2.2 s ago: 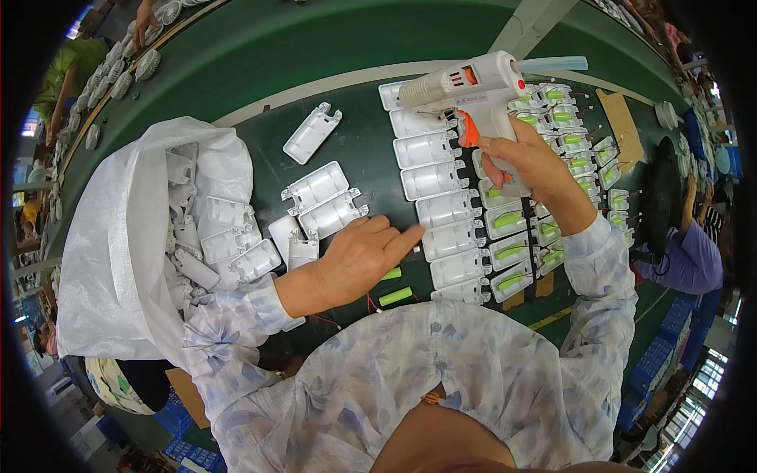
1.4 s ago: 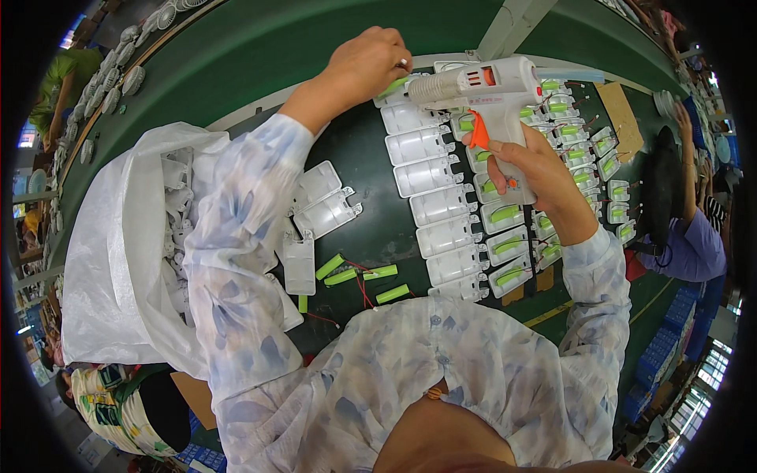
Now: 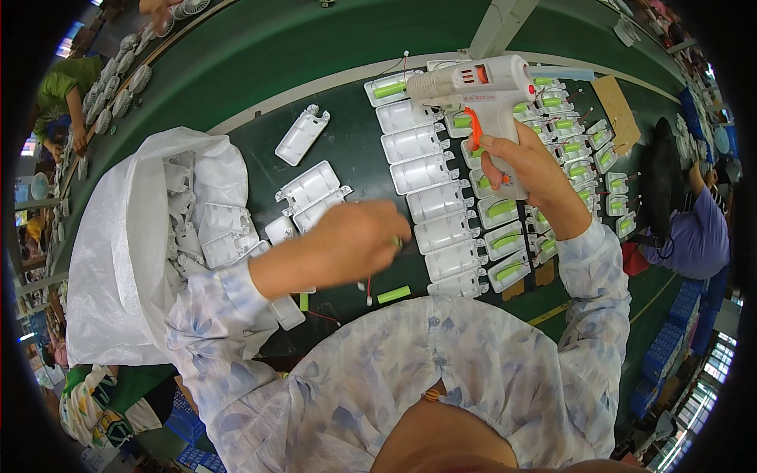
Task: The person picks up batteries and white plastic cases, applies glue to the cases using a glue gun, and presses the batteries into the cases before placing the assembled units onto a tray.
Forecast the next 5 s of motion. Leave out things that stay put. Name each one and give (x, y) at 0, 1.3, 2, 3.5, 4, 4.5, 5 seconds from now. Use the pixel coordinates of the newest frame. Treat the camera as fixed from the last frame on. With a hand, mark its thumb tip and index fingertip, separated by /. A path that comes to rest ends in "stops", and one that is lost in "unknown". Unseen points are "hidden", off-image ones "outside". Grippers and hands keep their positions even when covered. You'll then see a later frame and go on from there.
white hot glue gun: (487, 97) (501, 124) (510, 129) (507, 152) (505, 155) (514, 171) (513, 156)
green battery with wires: (395, 241) (365, 113) (408, 112) stops
green battery with wires: (329, 263) (329, 263) (329, 263) (365, 198) (381, 150) (409, 145) (411, 139)
green battery with wires: (340, 274) (340, 274) (340, 274) (340, 274) (340, 274) (340, 274) (356, 237)
left hand: (390, 248)/(399, 240) (365, 101)/(364, 95) (398, 100)/(405, 88) (365, 180)/(360, 173) (378, 131)/(377, 125) (418, 130)/(424, 129) (353, 232)/(342, 223)
right hand: (485, 131)/(473, 138) (499, 172)/(479, 166) (507, 171)/(490, 164) (507, 197)/(494, 190) (501, 204)/(487, 201) (511, 218)/(497, 204) (508, 201)/(494, 195)

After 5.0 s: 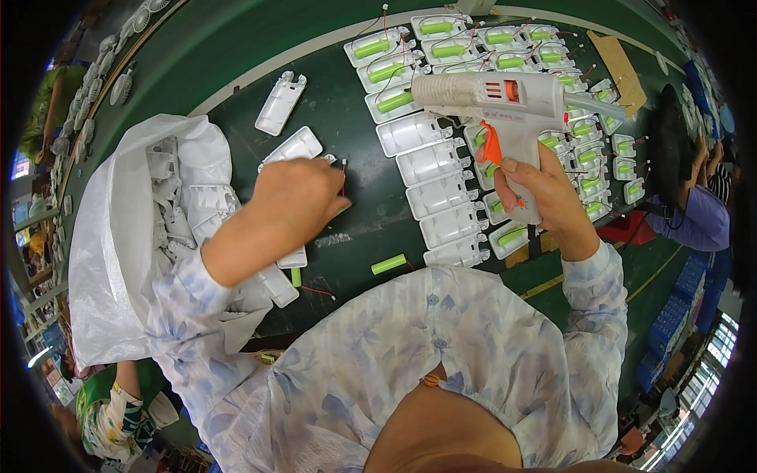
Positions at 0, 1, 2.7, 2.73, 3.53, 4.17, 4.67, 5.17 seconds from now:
white hot glue gun: (509, 111) (516, 150) (521, 158) (521, 159) (532, 182) (525, 191) (531, 201) (530, 190)
green battery with wires: (343, 207) hidden (406, 131) stops
green battery with wires: (388, 264) (388, 264) hidden hidden hidden hidden (426, 157) (421, 167)
left hand: (341, 202)/(328, 194) (365, 226)/(356, 223) (386, 268)/(383, 254) (385, 268)/(385, 256) (358, 196)/(356, 189) (407, 147)/(412, 139) (426, 147)/(435, 141) (418, 142)/(426, 128)
right hand: (505, 160)/(490, 155) (517, 203)/(500, 188) (515, 207)/(500, 199) (514, 208)/(501, 202) (529, 226)/(507, 214) (521, 237)/(505, 228) (525, 249)/(508, 236) (521, 238)/(505, 226)

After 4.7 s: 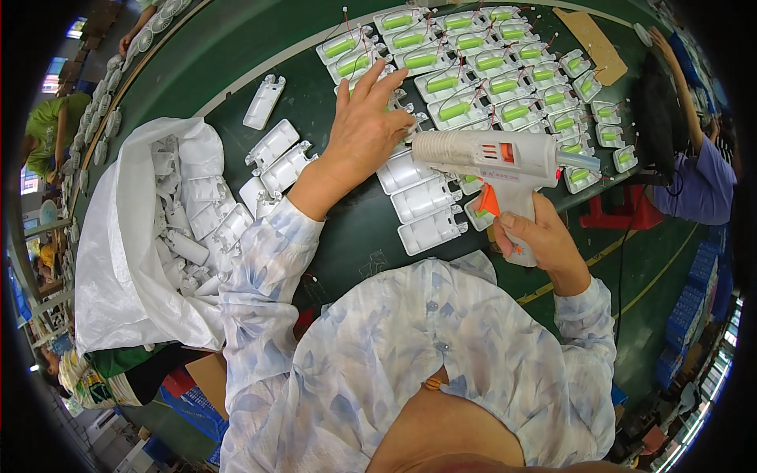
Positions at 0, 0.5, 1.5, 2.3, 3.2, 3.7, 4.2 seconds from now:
white hot glue gun: (504, 167) (502, 156) (494, 135) (488, 153) (489, 158) (492, 151) (492, 145)
left hand: (398, 129)/(406, 122) (375, 113)/(379, 100) (262, 368)/(254, 363) (301, 353)/(292, 353) (299, 347)/(283, 357) (291, 355)/(285, 360) (272, 366)/(272, 364)
right hand: (503, 215)/(486, 206) (498, 204)/(483, 197) (513, 182)/(483, 156) (499, 202)/(473, 185) (489, 207)/(465, 193) (498, 203)/(474, 177) (506, 193)/(477, 172)

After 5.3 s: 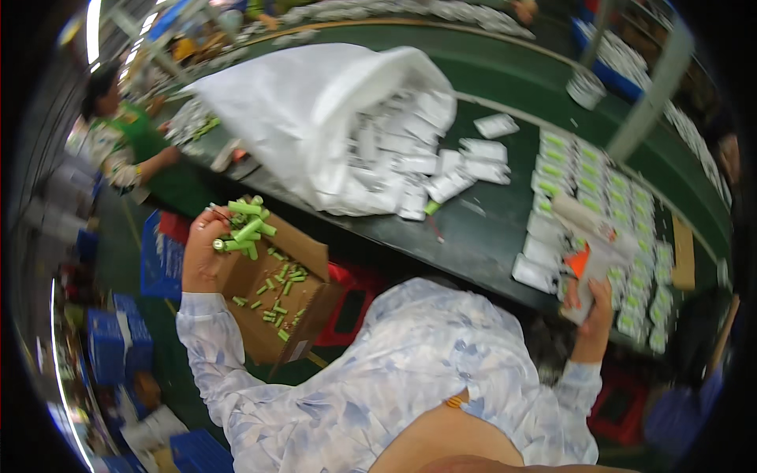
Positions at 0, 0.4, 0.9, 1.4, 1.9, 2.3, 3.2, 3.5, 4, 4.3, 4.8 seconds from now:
white hot glue gun: (601, 245) (598, 248) (603, 248) (605, 251) (606, 265) (596, 280) (586, 284) (585, 289) (584, 298) (587, 298) (589, 293)
bunch of green batteries: (244, 227) (446, 166) (476, 154) stops
green battery with wires: hidden hidden hidden hidden (513, 191) (500, 245) (529, 227) (538, 221) (541, 223) stops
left hand: (225, 227)/(226, 217) (434, 158)/(446, 155) (481, 195)/(487, 188) (509, 199)/(504, 192) (508, 196)/(507, 184) (493, 248)/(501, 236) (491, 250)/(503, 247) (530, 212)/(549, 212) (546, 228)/(550, 227) (542, 213)/(553, 209) (515, 216)/(521, 204)
right hand: (593, 279)/(579, 258) (590, 283)/(575, 257) (594, 279)/(581, 256) (591, 281)/(579, 262) (595, 297)/(582, 280) (583, 304)/(576, 288) (571, 307)/(564, 301) (570, 313)/(562, 300) (568, 321)/(562, 304) (570, 319)/(566, 304) (570, 311)/(569, 298)

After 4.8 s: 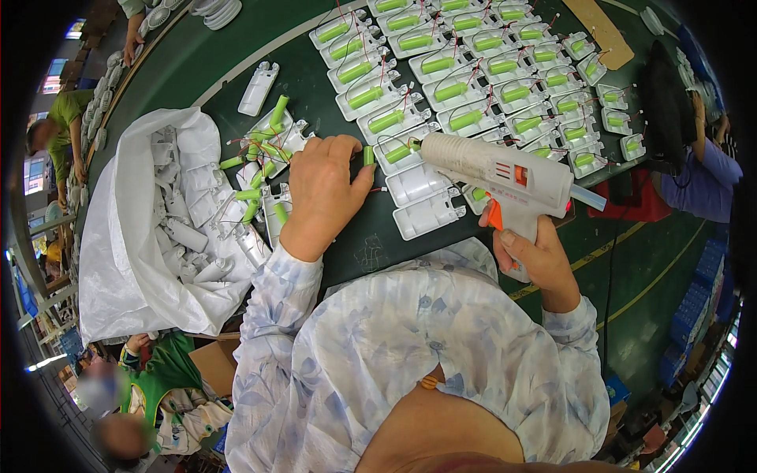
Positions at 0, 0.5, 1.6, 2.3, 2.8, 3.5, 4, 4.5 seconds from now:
white hot glue gun: (516, 189) (519, 190) (524, 180) (512, 180) (521, 183) (522, 220) (503, 221) (514, 222)
green battery with wires: (368, 158) (368, 158) (368, 158) (368, 158) (359, 180) (348, 206) (389, 193) (421, 180)
left hand: (363, 164)/(356, 149) (351, 158)/(346, 154) (312, 153)/(320, 139) (342, 150)/(336, 125) (371, 140)/(365, 139) (342, 185)/(343, 181) (389, 172)/(391, 165) (414, 170)/(422, 165)
right hand: (503, 233)/(493, 212) (512, 240)/(494, 213) (516, 234)/(493, 211) (519, 235)/(494, 205) (525, 239)/(506, 200) (513, 268)/(501, 240) (499, 266)/(490, 248) (505, 272)/(493, 251)

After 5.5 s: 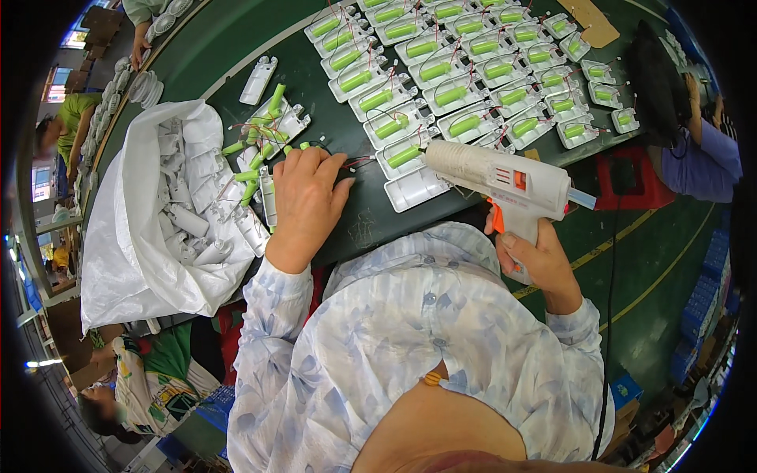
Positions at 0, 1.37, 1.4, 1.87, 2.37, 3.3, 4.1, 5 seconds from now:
white hot glue gun: (516, 189) (516, 221) (516, 221) (506, 225) (510, 219) (523, 225) (519, 229) (498, 169)
green battery with wires: (305, 148) (355, 201) (356, 201) (361, 203) (367, 206) (412, 187) stops
left hand: (342, 179)/(343, 159) (362, 203)/(354, 197) (362, 204)/(355, 195) (349, 206)/(354, 195) (363, 195)/(366, 190) (401, 189)/(403, 170) (398, 215)/(393, 202) (350, 176)/(344, 150)
right hand: (504, 235)/(494, 213) (512, 265)/(500, 246) (512, 264)/(500, 245) (504, 267)/(492, 242) (511, 265)/(493, 242) (520, 269)/(505, 242) (516, 271)/(502, 256) (512, 231)/(469, 196)

